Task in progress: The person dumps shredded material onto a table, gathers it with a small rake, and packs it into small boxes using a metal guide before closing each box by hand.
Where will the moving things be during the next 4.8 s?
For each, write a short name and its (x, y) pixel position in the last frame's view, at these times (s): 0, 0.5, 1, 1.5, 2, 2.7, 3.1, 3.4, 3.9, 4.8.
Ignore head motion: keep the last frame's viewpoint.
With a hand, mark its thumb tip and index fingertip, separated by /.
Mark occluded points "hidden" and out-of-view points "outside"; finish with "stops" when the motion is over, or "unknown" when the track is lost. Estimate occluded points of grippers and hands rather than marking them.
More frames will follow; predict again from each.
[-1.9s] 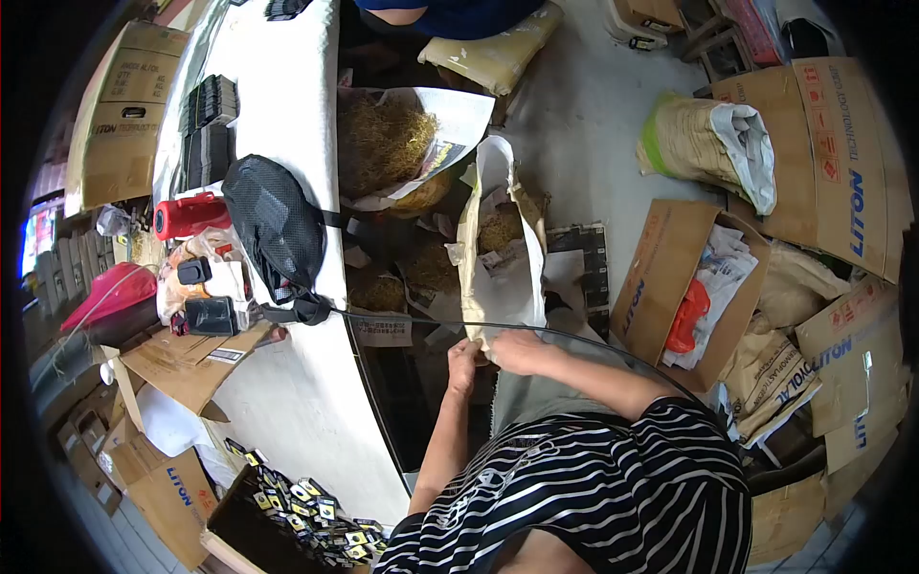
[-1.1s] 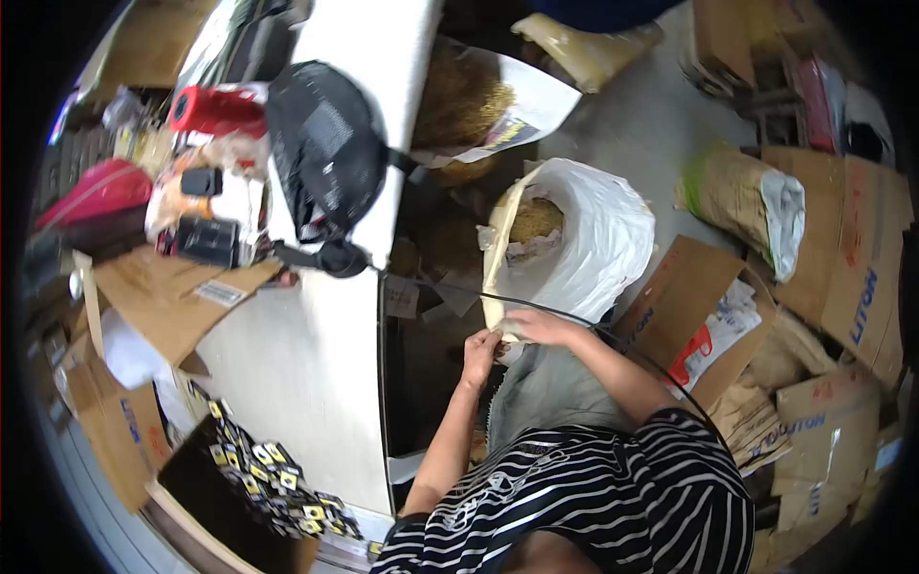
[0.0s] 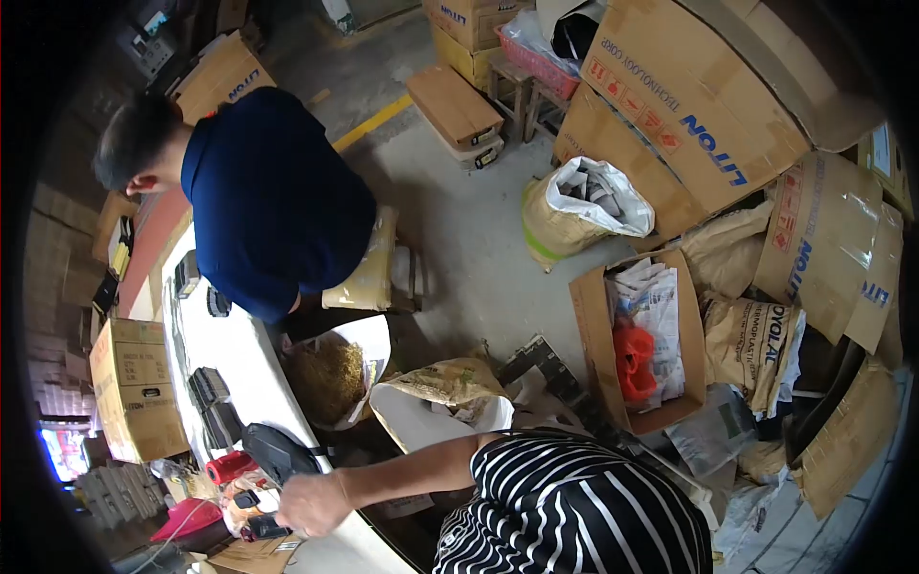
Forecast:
brown paper sack with green stripe: (442, 402) (431, 440) (462, 426) (456, 405) (451, 402) (480, 347) (264, 487) (245, 544) outside hidden
newspaper sheet: hidden hidden (424, 456) (431, 456) hidden hidden hidden hidden hidden outside
left hand: (442, 514)/(443, 514) (468, 569)/(467, 567) outside outside outside outside outside outside outside unknown

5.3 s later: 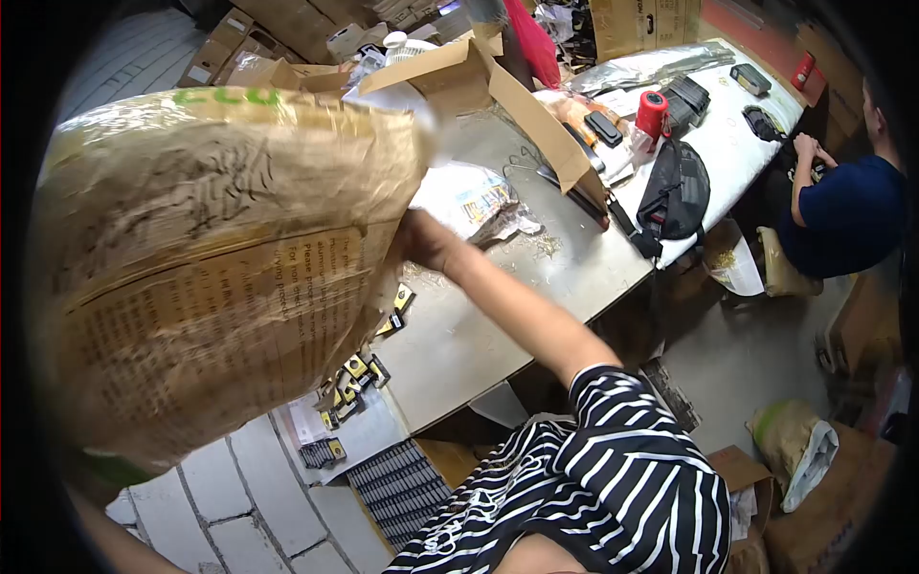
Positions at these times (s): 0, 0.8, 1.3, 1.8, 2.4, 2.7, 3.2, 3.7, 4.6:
brown paper sack with green stripe: (223, 265) (828, 288) (860, 386) (850, 396) hidden (864, 336) stops
newspaper sheet: (471, 204) (471, 204) (471, 204) (471, 204) (471, 204) (471, 204) (471, 204) (471, 204) (373, 252)

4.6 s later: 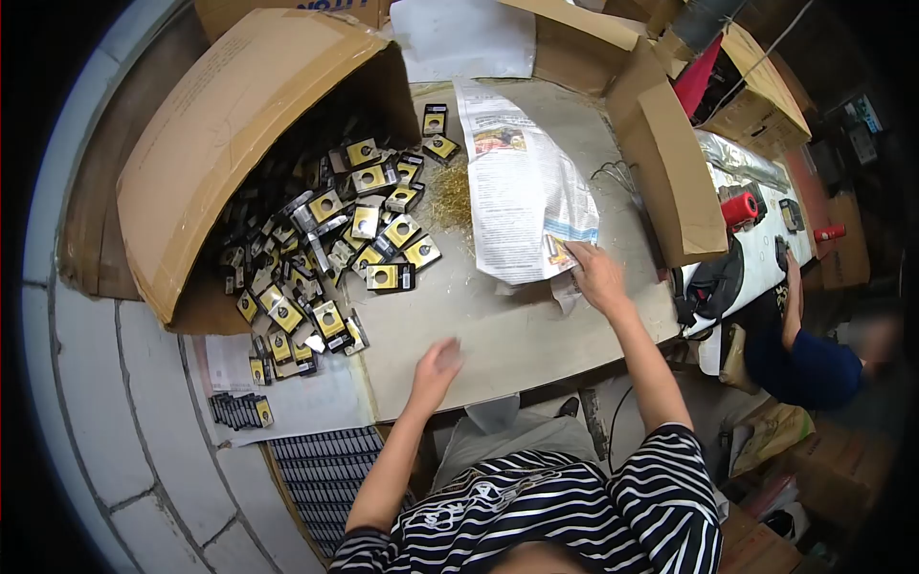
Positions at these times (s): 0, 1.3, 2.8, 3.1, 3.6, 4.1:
newspaper sheet: (524, 187) (554, 178) (670, 265) (680, 316) (657, 353) (609, 367)
left hand: (460, 363)/(454, 339) (561, 238)/(563, 234) (635, 275)/(627, 260) (663, 320)/(656, 301) (675, 375)/(669, 349) unknown
right hand: (584, 263)/(574, 243) (590, 262)/(590, 245) (743, 321)/(739, 313) (727, 358)/(748, 335) (672, 350)/(675, 334) (650, 375)/(643, 369)

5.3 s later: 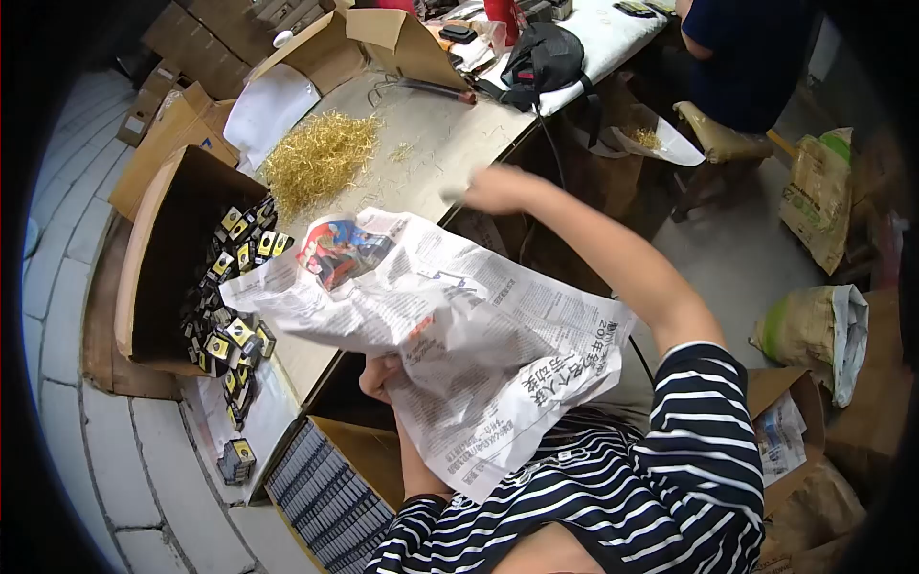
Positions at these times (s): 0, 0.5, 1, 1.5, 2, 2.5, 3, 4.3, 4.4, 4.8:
newspaper sheet: (438, 337) (671, 161) (796, 402) (802, 414) stops
red plastic bag: hidden (753, 422) (753, 422) (753, 422) (753, 422) (753, 422) (756, 416) (843, 369) (844, 369) (810, 439)
left hand: (393, 346)/(395, 320) (549, 259)/(555, 241) (677, 261)/(681, 260) (686, 278)/(689, 279) (671, 300)/(673, 302) (668, 318)/(669, 318) (665, 320)/(663, 321) (663, 333)/(660, 334) (662, 332)/(660, 333) (647, 331)/(647, 333)
right hand: (443, 208)/(464, 206) (722, 85)/(723, 89) (816, 420)/(817, 426) (804, 453)/(807, 460) (762, 416)/(773, 419) (762, 412)/(761, 412) (759, 408)/(773, 410) (859, 393)/(860, 392) (861, 394)/(862, 393) (834, 448)/(836, 452)

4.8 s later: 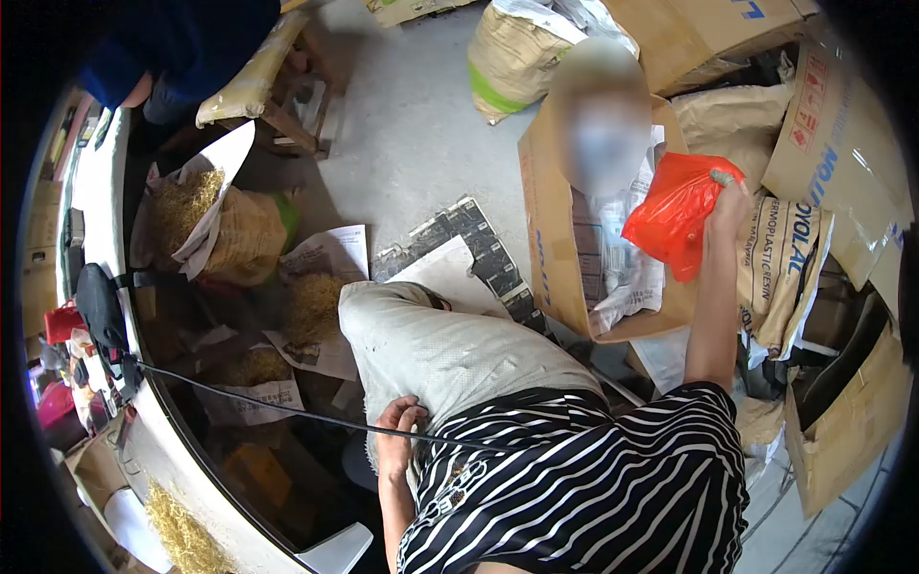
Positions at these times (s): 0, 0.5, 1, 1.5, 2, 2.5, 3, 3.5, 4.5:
newspaper sheet: (625, 258) (625, 258) (625, 258) (625, 258) (625, 258) (625, 258) (625, 258) (625, 258) (623, 186)
red plastic bag: (681, 211) (692, 180) (646, 215) (722, 155) (658, 268) (618, 243) (624, 287) (610, 287) (608, 274)
left hand: (413, 408)/(417, 401) (412, 405)/(417, 398) (407, 412)/(409, 404) (394, 405)/(402, 406) (401, 407)/(405, 404) (405, 415)/(408, 411) (407, 409)/(411, 407) (406, 406)/(409, 403) (413, 391)/(411, 395)
right hand: (718, 172)/(723, 167) (742, 157)/(748, 151) (699, 176)/(697, 156) (768, 157)/(765, 141) (693, 231)/(688, 228) (643, 238)/(644, 233) (646, 274)/(644, 268) (605, 291)/(607, 291) (612, 175)/(610, 172)

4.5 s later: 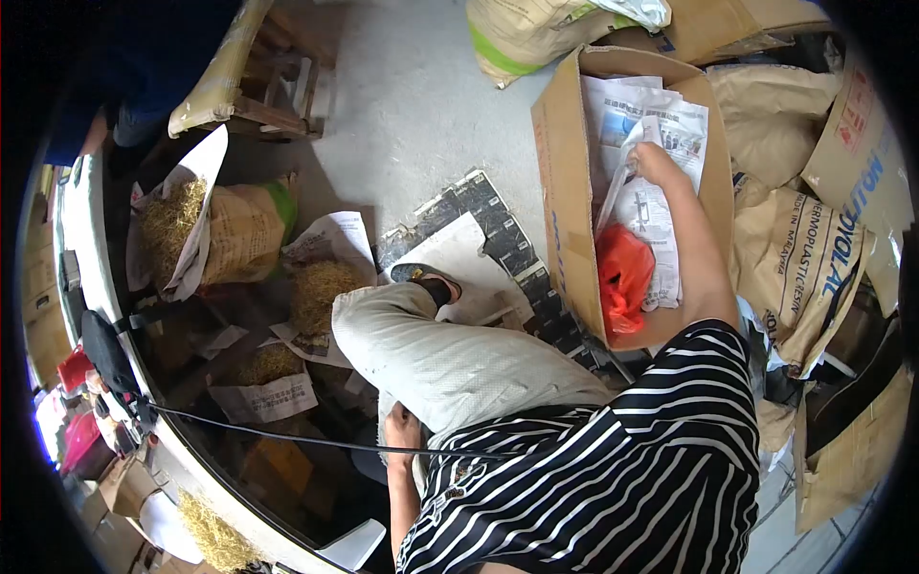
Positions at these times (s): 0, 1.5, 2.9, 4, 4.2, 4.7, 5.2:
pile of gold shredded material: (215, 534) (215, 534) (215, 534) (264, 565) (249, 544) (245, 538) (250, 550)
small metal hand rake: (157, 470) (157, 470) (157, 470) (248, 538) (233, 512) (231, 502) (228, 518)
small black and yellow box: hidden hidden (252, 559) (252, 559) (252, 559) (254, 565) outside
left hand: (412, 408)/(411, 409) (463, 522)/(457, 510) outside outside outside (263, 566)/(254, 566) outside
right hand: (636, 163)/(633, 159) (338, 462)/(305, 466) outside (255, 558)/(245, 557) (245, 539)/(235, 538) (238, 534)/(229, 534) (243, 545)/(235, 542)

